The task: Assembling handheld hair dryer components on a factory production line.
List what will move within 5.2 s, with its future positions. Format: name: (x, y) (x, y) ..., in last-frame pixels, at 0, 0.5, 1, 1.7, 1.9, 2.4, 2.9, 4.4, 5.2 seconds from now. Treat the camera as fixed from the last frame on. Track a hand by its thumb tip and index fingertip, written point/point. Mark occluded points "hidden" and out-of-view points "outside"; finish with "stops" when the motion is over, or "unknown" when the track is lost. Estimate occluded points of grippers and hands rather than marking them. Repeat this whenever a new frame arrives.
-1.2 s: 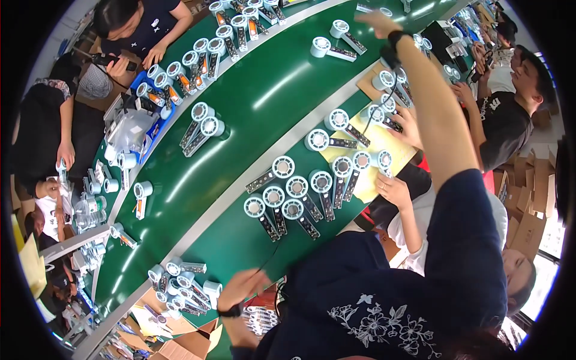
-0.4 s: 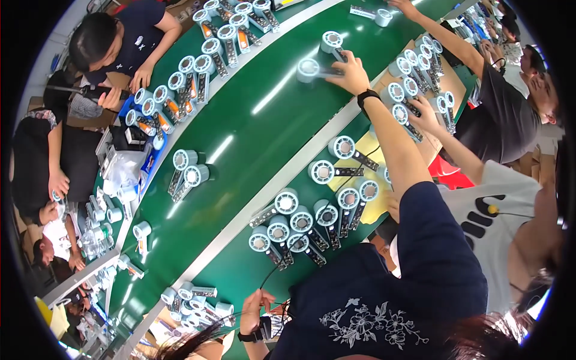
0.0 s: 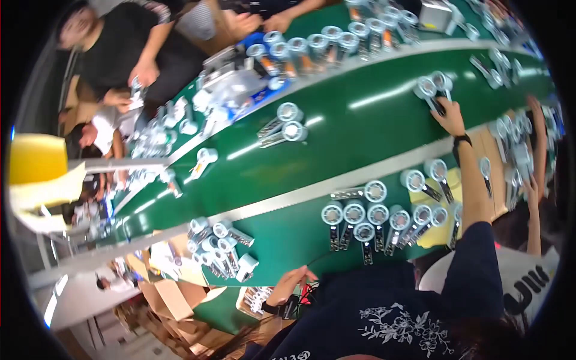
light blue dryer body with exposed circuit board: (429, 94) (362, 119) (275, 247) (278, 244) (275, 244) (277, 245) (255, 282) (284, 273) (289, 281)
light blue dryer body with exposed circuit board: (444, 87) (352, 135) (247, 278) (238, 277) (244, 272) (247, 290) outside outside outside
left hand: (301, 266)/(312, 280) (306, 276)/(314, 286) (274, 256)/(287, 244) (269, 253)/(282, 247) (268, 255)/(280, 249) (274, 262)/(281, 255) (257, 331)/(262, 286) (293, 315)/(285, 282) (304, 318)/(299, 290)
right hand: (434, 111)/(438, 100) (367, 129)/(371, 120) (279, 262)/(284, 252) (294, 242)/(291, 219) (297, 233)/(300, 212) (298, 240)/(296, 241) (323, 296)/(309, 276) (337, 310)/(331, 287) (336, 309)/(335, 286)

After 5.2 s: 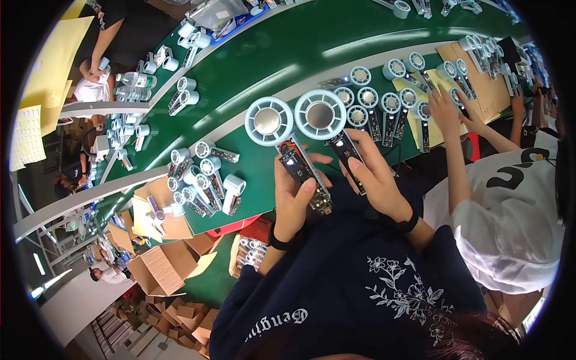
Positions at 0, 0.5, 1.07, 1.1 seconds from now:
left hand: (312, 177)/(300, 145) (321, 175)/(302, 145) stops

